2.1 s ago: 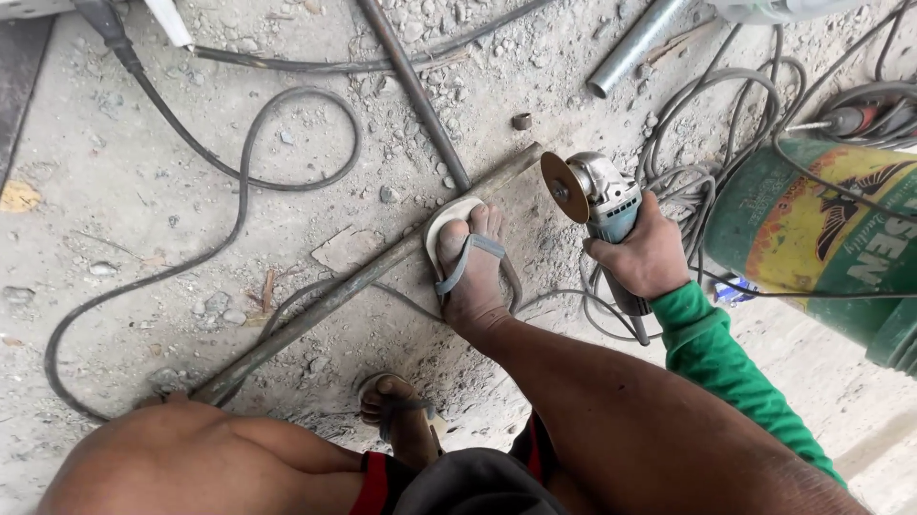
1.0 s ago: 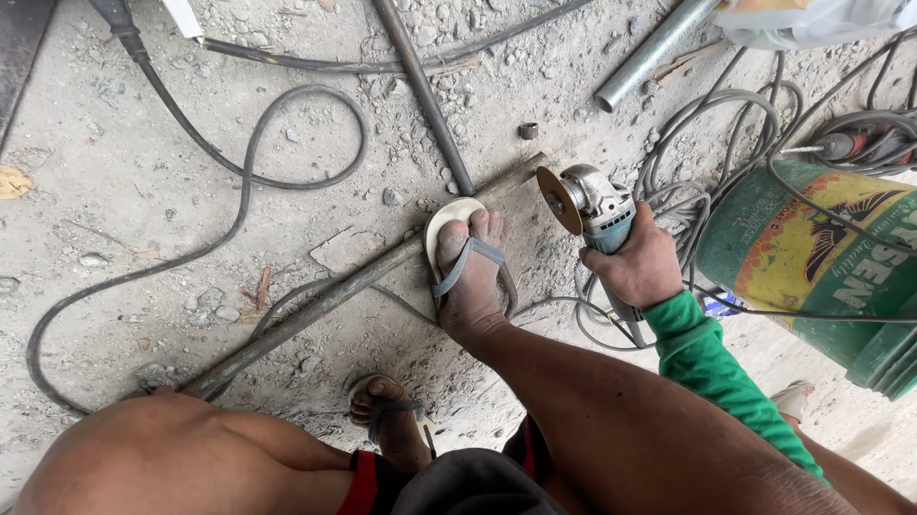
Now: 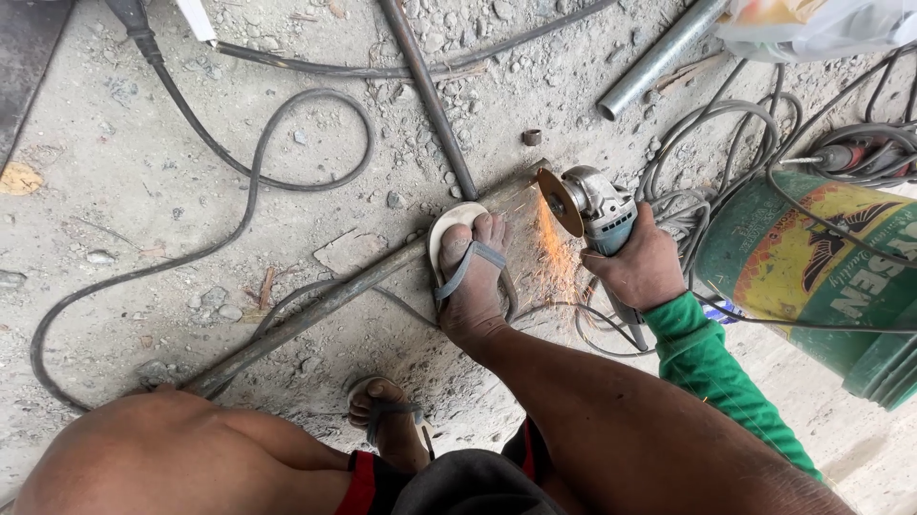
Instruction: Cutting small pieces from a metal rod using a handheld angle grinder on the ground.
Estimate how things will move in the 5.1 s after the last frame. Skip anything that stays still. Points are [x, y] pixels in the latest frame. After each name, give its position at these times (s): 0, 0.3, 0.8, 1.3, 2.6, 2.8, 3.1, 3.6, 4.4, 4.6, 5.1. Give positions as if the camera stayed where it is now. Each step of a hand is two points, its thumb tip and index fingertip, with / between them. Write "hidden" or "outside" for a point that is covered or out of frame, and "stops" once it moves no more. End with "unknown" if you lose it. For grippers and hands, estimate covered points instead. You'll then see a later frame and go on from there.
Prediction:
angle grinder: [606, 219] [607, 218] [652, 213] [613, 217] [609, 211] [609, 210] [613, 212] [644, 194] [620, 208] stops
long rusty metal pipe: [355, 283] [354, 286] [354, 286] [350, 286] [331, 295] [326, 297] [326, 299] [346, 292] [346, 292] [346, 292] [356, 279]
left hand: [342, 487]/[327, 489] [345, 489]/[323, 491] [341, 493]/[327, 491] [335, 494]/[317, 490] [315, 504]/[302, 492] [314, 502]/[300, 492] [302, 508]/[301, 495] [42, 444]/[9, 403] [330, 513]/[341, 505] [363, 465]/[348, 451] [303, 332]/[299, 306]
right hand: [590, 257]/[626, 219] [590, 256]/[629, 210] [625, 249]/[658, 209] [596, 257]/[629, 211] [592, 254]/[627, 210] [592, 255]/[627, 209] [594, 255]/[630, 208] [613, 232]/[654, 190] [607, 250]/[641, 219] [606, 252]/[640, 221] [602, 246]/[637, 212]

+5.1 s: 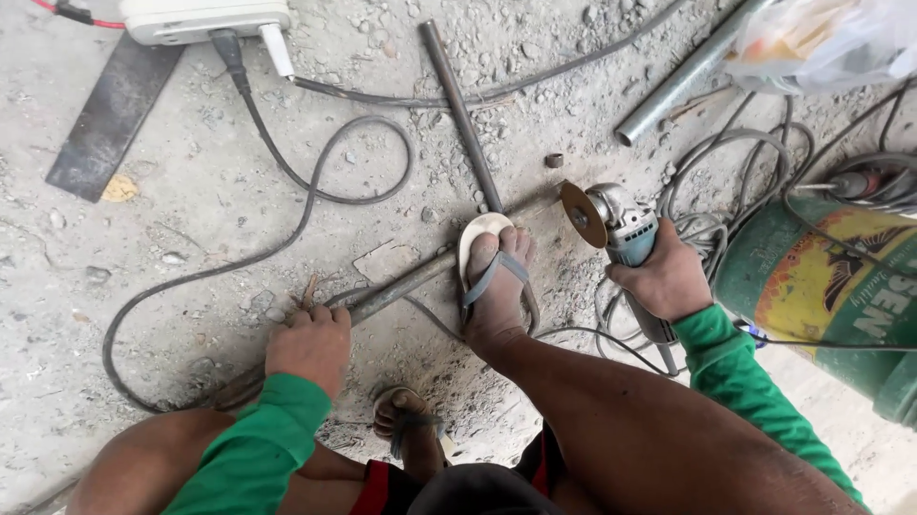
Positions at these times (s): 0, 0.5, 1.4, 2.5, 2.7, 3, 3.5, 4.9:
left hand: [328, 347]/[325, 323] [341, 326]/[324, 319] [338, 328]/[322, 322] stops
right hand: [610, 272]/[642, 241] [605, 269]/[642, 235] [601, 256]/[637, 221] [597, 265]/[633, 230] [605, 262]/[645, 230] [600, 271]/[637, 241] [599, 269]/[637, 238] [601, 266]/[634, 230]

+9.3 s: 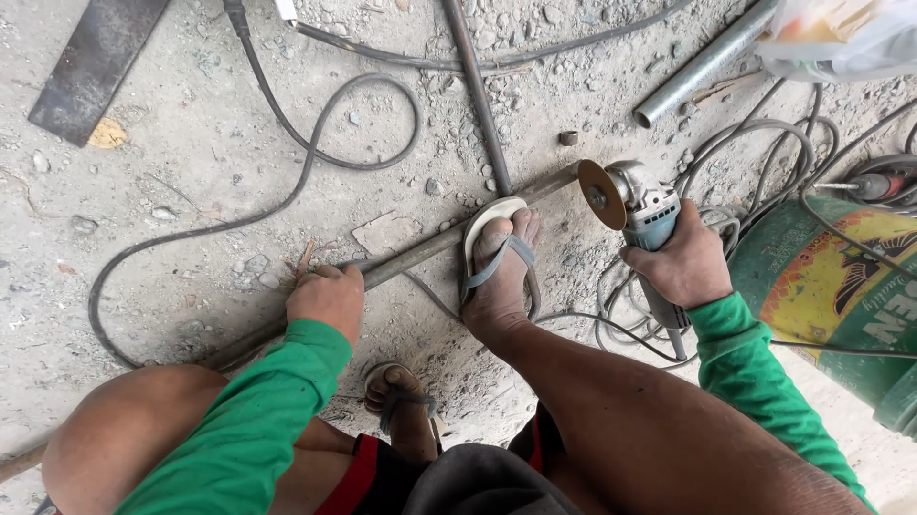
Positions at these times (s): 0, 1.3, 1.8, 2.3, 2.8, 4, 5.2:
angle grinder: [649, 216] [645, 215] [645, 212] [645, 211] [648, 216] [645, 213] [679, 223]
long rusty metal pipe: [381, 273] [382, 274] [384, 274] [385, 275] [385, 271] [383, 270] [411, 277]
left hand: [343, 290]/[336, 281] [344, 296]/[337, 283] [344, 295]/[338, 284] [350, 301]/[342, 281] [343, 298]/[341, 287] [341, 297]/[339, 282] [378, 461]/[372, 455]
right hand: [622, 254]/[661, 220] [618, 249]/[656, 213] [615, 246]/[656, 212] [618, 247]/[658, 214] [621, 252]/[664, 222] [622, 249]/[660, 212] [654, 253]/[687, 217]

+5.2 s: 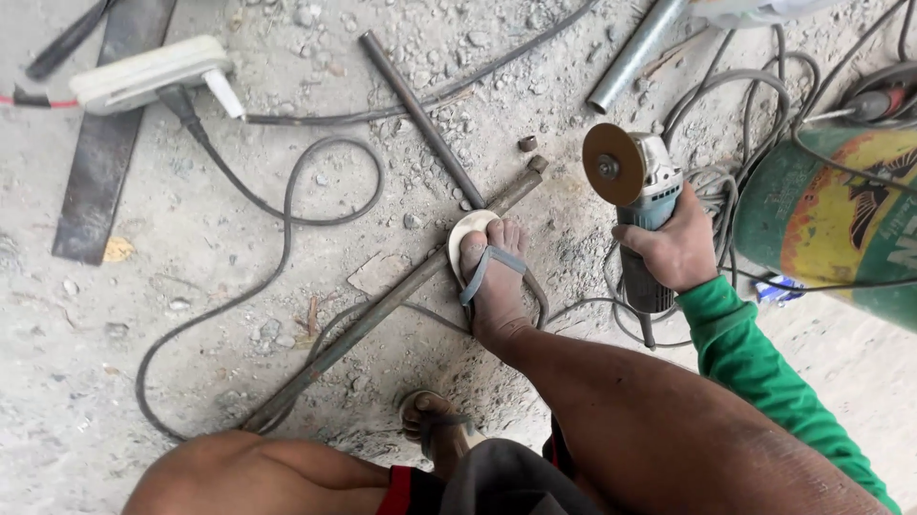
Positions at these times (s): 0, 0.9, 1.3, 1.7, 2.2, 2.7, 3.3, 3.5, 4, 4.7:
angle grinder: [645, 197] [643, 218] [628, 217] [617, 222] [626, 224] [615, 232] [618, 227] [621, 226] [635, 227] [602, 236]
long rusty metal pipe: [384, 306] [384, 306] [384, 306] [384, 306] [371, 305] [376, 299] [386, 306] [477, 253] stops
left hand: [368, 504]/[367, 496] [398, 497]/[408, 494] outside [474, 434]/[471, 417] [349, 335]/[336, 328] [356, 326]/[336, 319] [361, 330]/[340, 321] [424, 210]/[431, 195] [499, 146]/[503, 144] [181, 417]/[163, 388]
right hand: [626, 232]/[652, 189] [617, 248]/[637, 208] [609, 243]/[632, 212] [596, 249]/[616, 209] [604, 248]/[624, 212] [575, 253]/[611, 224] [582, 252]/[620, 224] [586, 243]/[621, 217] [611, 256]/[638, 224] [586, 269]/[606, 229]

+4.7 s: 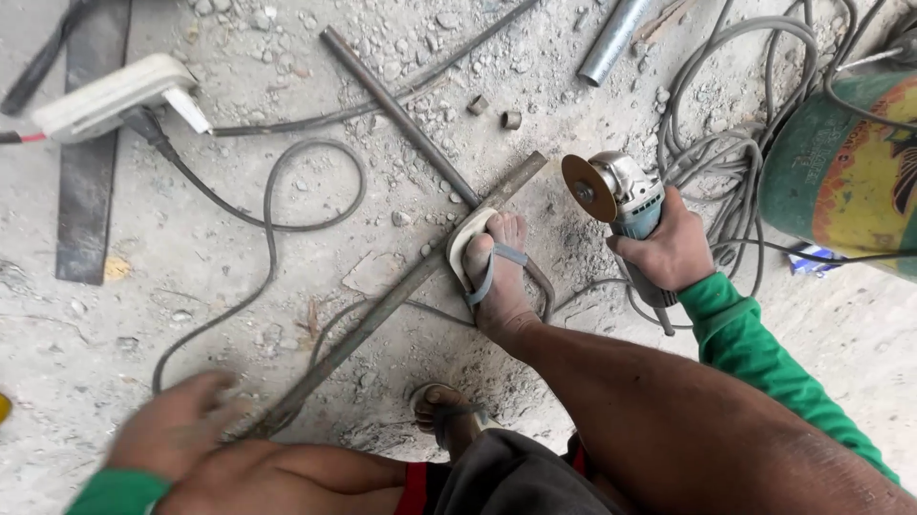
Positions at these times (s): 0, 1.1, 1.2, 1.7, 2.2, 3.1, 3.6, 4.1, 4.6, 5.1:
angle grinder: [633, 209] [636, 180] [638, 177] [633, 170] [631, 172] [623, 176] [613, 177] [612, 183] [616, 176] [641, 184]
long rusty metal pipe: [384, 306] [394, 298] [393, 300] [390, 310] [386, 307] [397, 307] [400, 305] [404, 302] [396, 308] [395, 305]
left hand: [242, 405]/[229, 380] [375, 488]/[394, 467] [376, 478]/[387, 470] [372, 481]/[379, 484] [355, 491]/[360, 492] outside/[411, 488] unknown
right hand: [617, 246]/[638, 201] [634, 223]/[661, 166] [632, 222]/[659, 161] [630, 218]/[653, 175] [626, 217]/[648, 167] [607, 217]/[639, 176] [599, 217]/[631, 177] [615, 224]/[638, 190] [621, 224]/[638, 183] [634, 230]/[664, 185]

